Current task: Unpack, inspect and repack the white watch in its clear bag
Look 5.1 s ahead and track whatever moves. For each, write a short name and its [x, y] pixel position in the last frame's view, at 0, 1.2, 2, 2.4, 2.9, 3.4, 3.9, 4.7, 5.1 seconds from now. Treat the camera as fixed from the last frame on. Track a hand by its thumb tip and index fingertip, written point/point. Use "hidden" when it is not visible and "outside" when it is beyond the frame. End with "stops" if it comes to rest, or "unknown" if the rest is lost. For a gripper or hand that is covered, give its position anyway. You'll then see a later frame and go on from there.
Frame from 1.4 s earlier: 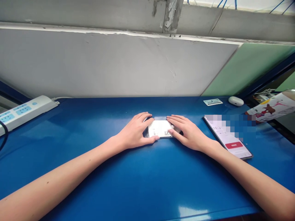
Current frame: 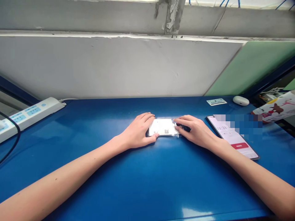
white wristwatch: hidden hidden hidden hidden [175, 126] [176, 124] [176, 126] [177, 124] [183, 113]
right hand: [177, 127]/[173, 123] [174, 133]/[170, 129] [180, 125]/[175, 124] [174, 134]/[171, 125] [174, 132]/[170, 125] [176, 129]/[174, 122] [174, 132]/[170, 122] [177, 128]/[172, 123] [187, 116]/[183, 112]

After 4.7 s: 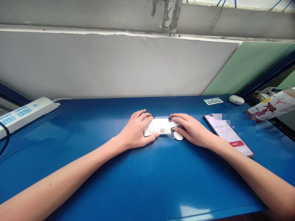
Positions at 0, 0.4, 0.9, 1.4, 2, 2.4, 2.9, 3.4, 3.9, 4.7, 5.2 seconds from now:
white wristwatch: [175, 124] [182, 113] [193, 101] [181, 113] [177, 101] [162, 109] [162, 110] [164, 111] [165, 110] [166, 109] [168, 112]
left hand: [158, 135]/[156, 121] [158, 136]/[155, 120] [158, 136]/[156, 119] [152, 122]/[150, 103] [164, 128]/[168, 132] [176, 128]/[182, 138] [170, 124]/[179, 134] [172, 127]/[180, 138] [170, 128]/[178, 136] [170, 125]/[175, 135] [172, 132]/[181, 138]
right hand: [176, 128]/[170, 123] [185, 115]/[181, 111] [198, 106]/[195, 99] [185, 116]/[181, 110] [169, 104]/[174, 109] [164, 101]/[152, 111] [164, 102]/[151, 107] [162, 106]/[150, 108] [160, 107]/[149, 112] [169, 102]/[153, 104] [162, 106]/[153, 110]

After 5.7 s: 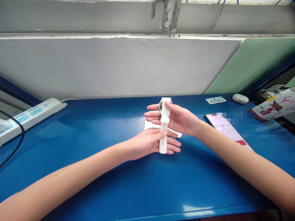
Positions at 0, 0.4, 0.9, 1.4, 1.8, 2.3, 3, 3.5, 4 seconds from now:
white wristwatch: [165, 109] [167, 107] [166, 106] [162, 110] [160, 114] [162, 118] [164, 115] [164, 113] [166, 109]
left hand: [171, 130]/[180, 137] [173, 132]/[180, 142] [167, 123]/[171, 120] [167, 124]/[168, 126] [171, 125]/[175, 133] [171, 126]/[172, 135] [171, 126]/[174, 137] [171, 123]/[171, 132] [165, 118]/[168, 124]
right hand: [164, 101]/[150, 108] [166, 101]/[153, 103] [167, 97]/[163, 98] [160, 105]/[157, 106] [159, 107]/[154, 109] [168, 98]/[147, 108] [170, 95]/[150, 106] [176, 91]/[152, 102] [173, 94]/[157, 97]

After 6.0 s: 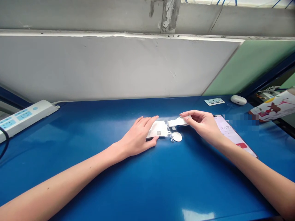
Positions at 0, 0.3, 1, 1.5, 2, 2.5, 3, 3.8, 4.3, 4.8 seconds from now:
white wristwatch: [180, 122] [177, 128] [172, 129] [171, 129] [169, 129] hidden hidden hidden hidden hidden
left hand: [156, 137]/[159, 118] [157, 138]/[161, 121] [158, 138]/[160, 125] stops
right hand: [184, 118]/[181, 117] [180, 124]/[177, 124] [178, 133]/[172, 133] [179, 132]/[173, 132] [176, 134]/[169, 131] [171, 134]/[167, 130] [174, 137]/[165, 133] [177, 127]/[174, 125] [174, 133]/[169, 130] [172, 136]/[165, 127]

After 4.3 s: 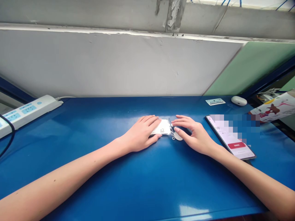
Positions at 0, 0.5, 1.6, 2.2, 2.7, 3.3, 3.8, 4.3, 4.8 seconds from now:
clear plastic bag with white label: [161, 127] [161, 127] [162, 128] [161, 127] [163, 126] [169, 125] [170, 132] [166, 131] [167, 131]
left hand: [160, 136]/[163, 123] [160, 135]/[163, 123] [161, 136]/[163, 123] [160, 135]/[163, 123] [161, 135]/[163, 122] [159, 135]/[165, 124] [162, 145]/[165, 114] [161, 143]/[163, 121] [163, 145]/[163, 119]
right hand: [175, 131]/[170, 127] [174, 134]/[167, 125] [174, 134]/[165, 126] [171, 135]/[164, 130] [176, 126]/[168, 122] [184, 121]/[182, 123] [178, 118]/[174, 120] [170, 140]/[167, 119] [172, 145]/[168, 119]

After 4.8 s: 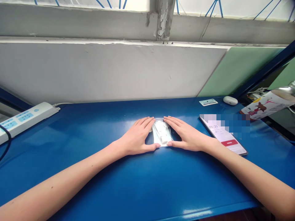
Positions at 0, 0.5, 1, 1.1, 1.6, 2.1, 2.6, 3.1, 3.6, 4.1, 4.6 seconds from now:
left hand: [159, 146]/[158, 121] [159, 146]/[158, 121] [159, 146]/[158, 121] [159, 146]/[157, 121] [152, 133]/[155, 122] [150, 128]/[154, 122] [157, 139]/[154, 122] [158, 141]/[155, 123] [158, 140]/[154, 123] [155, 133]/[156, 123] [156, 138]/[157, 120]
right hand: [168, 145]/[163, 120] [168, 146]/[163, 119] [168, 144]/[164, 119] [167, 144]/[164, 119] [169, 131]/[167, 119] [167, 140]/[164, 121] [171, 136]/[167, 121] [171, 137]/[167, 120] [171, 138]/[166, 120] [173, 130]/[167, 128] [172, 126]/[171, 128]

